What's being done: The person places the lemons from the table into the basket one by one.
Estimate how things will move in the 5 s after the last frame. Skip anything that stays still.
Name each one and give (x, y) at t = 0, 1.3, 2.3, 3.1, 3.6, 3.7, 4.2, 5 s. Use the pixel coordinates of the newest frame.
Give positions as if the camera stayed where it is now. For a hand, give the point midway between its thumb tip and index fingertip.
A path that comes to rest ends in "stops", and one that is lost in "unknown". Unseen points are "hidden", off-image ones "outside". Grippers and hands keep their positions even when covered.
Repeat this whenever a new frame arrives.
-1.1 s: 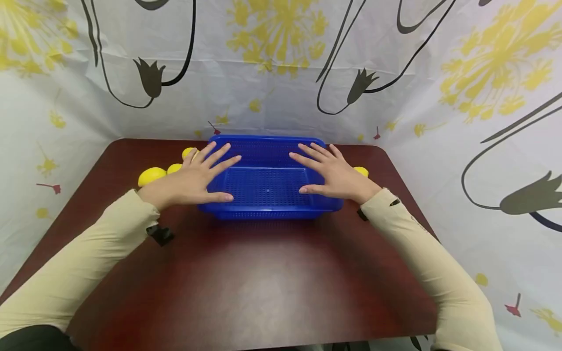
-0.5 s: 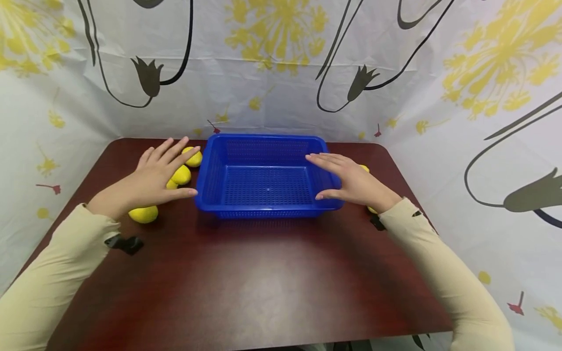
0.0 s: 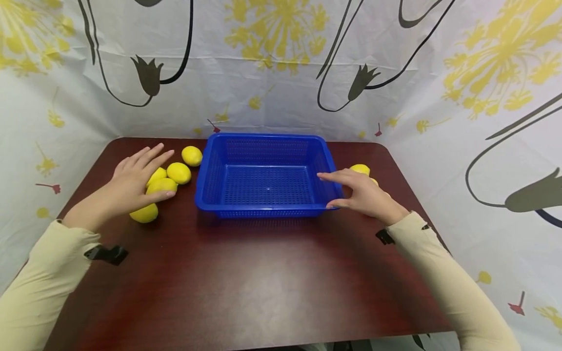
yellow lemon: (143, 212) (143, 212) (143, 212) (143, 212) (143, 212) (143, 212) (144, 209) (149, 194)
left hand: (178, 173) (157, 196) (155, 210) (155, 213) (156, 212) (155, 212) (154, 210) (159, 195)
right hand: (328, 192) (335, 209) stops

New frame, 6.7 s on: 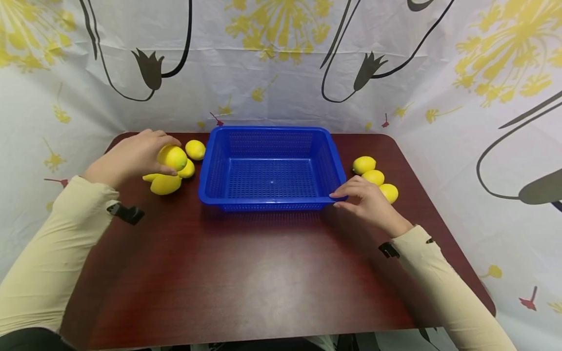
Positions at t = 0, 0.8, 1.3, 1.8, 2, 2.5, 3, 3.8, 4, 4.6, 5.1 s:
yellow lemon: (173, 158) (191, 151) (203, 150) (214, 148) (220, 147) (234, 144) (246, 142) (269, 139) (275, 140) (288, 143) (297, 147)
left hand: (183, 161) (201, 154) (213, 152) (224, 151) (229, 149) (243, 148) (255, 147) (277, 144) (282, 145) (296, 147) (305, 153)

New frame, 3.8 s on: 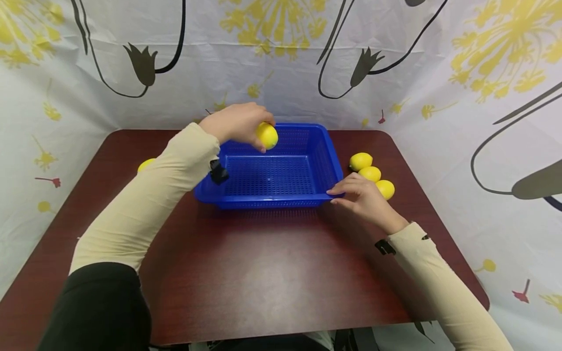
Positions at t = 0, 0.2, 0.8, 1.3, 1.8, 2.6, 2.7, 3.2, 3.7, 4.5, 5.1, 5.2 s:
yellow lemon: (266, 137) (272, 137) (285, 140) (294, 144) (303, 150) (311, 159) (312, 160) (316, 167) (317, 170) stops
left hand: (273, 141) (279, 142) (293, 144) (302, 150) (311, 154) (318, 163) (319, 165) (323, 171) (323, 175) stops

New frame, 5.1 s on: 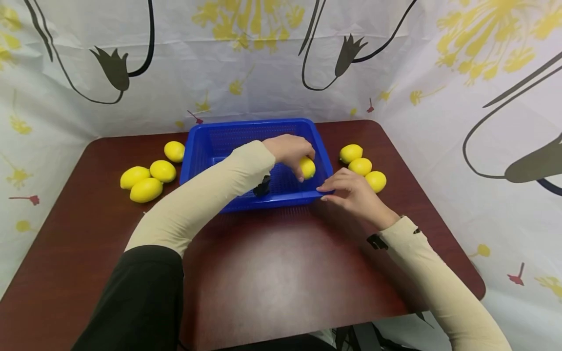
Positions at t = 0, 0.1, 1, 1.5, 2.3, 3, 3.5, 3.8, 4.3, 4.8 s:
yellow lemon: (305, 168) (306, 169) (303, 178) (303, 181) (302, 183) stops
left hand: (313, 172) (313, 173) (311, 183) (310, 186) (308, 188) (306, 185) (302, 174) (297, 170) (286, 163) (267, 154)

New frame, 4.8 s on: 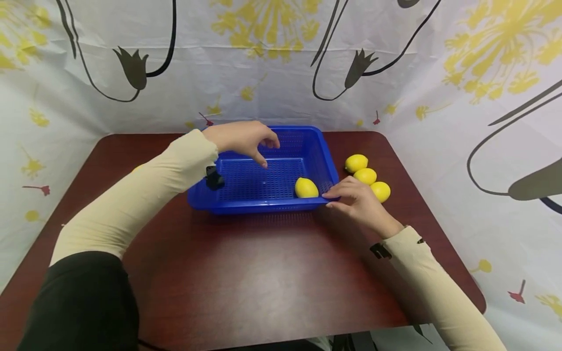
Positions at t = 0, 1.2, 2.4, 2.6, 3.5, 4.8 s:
left hand: (278, 158) (230, 150) (186, 151) (183, 154) (170, 173) (170, 187)

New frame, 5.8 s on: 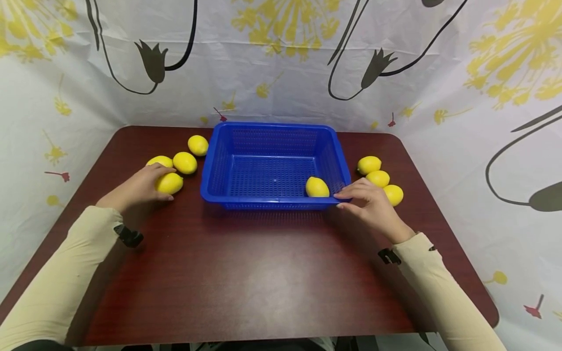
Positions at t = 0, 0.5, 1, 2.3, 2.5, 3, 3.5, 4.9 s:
yellow lemon: (169, 183) (169, 184) (170, 180) (193, 143) (200, 138) (217, 131) (234, 127) (285, 117)
left hand: (179, 184) (179, 185) (180, 182) (203, 147) (211, 143) (228, 135) (245, 130) (296, 120)

